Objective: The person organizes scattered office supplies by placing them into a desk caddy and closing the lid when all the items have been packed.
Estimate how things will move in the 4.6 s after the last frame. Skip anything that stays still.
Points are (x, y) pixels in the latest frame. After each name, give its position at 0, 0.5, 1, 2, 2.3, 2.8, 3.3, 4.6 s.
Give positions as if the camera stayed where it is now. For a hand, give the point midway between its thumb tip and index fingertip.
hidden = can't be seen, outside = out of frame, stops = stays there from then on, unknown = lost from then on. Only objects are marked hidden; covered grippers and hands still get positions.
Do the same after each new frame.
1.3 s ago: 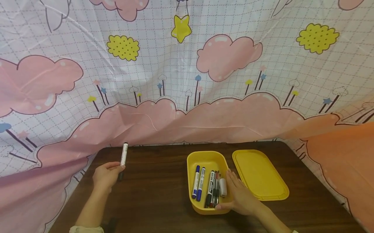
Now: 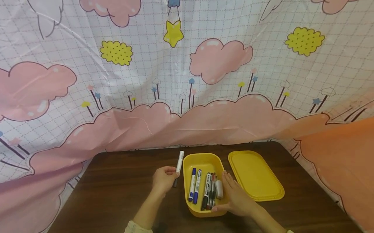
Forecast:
white marker with black cap: (178, 168) (194, 174) (202, 178) (214, 186) stops
left hand: (180, 171) (196, 177) (205, 180) (214, 188) (213, 188) (214, 188) (214, 188) (210, 179)

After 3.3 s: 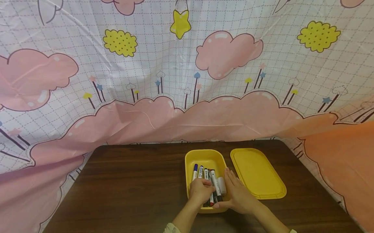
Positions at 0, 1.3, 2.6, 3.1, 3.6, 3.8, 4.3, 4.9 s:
left hand: (216, 185) (213, 177) (193, 170) (196, 180) (197, 183) unknown

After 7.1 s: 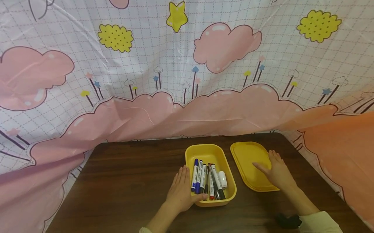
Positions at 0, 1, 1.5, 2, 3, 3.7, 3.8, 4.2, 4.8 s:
yellow plastic lid: (257, 166) (257, 166) (257, 166) (257, 166) (254, 165) (254, 164) (253, 164) (255, 160) (254, 153)
right hand: (263, 156) (270, 171) (271, 171) (272, 171) (271, 167) (270, 166) (270, 165) (270, 158) (267, 152)

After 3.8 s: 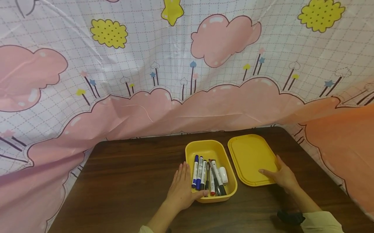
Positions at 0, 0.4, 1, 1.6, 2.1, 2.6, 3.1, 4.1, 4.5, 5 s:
yellow plastic lid: (254, 160) (255, 156) (253, 149) (248, 146) (242, 143) (238, 143) (232, 141) (223, 147) (221, 147) (226, 155)
right hand: (271, 161) (271, 153) (268, 147) (260, 144) (250, 142) (245, 144) (238, 149) (230, 155) (228, 158) (223, 161)

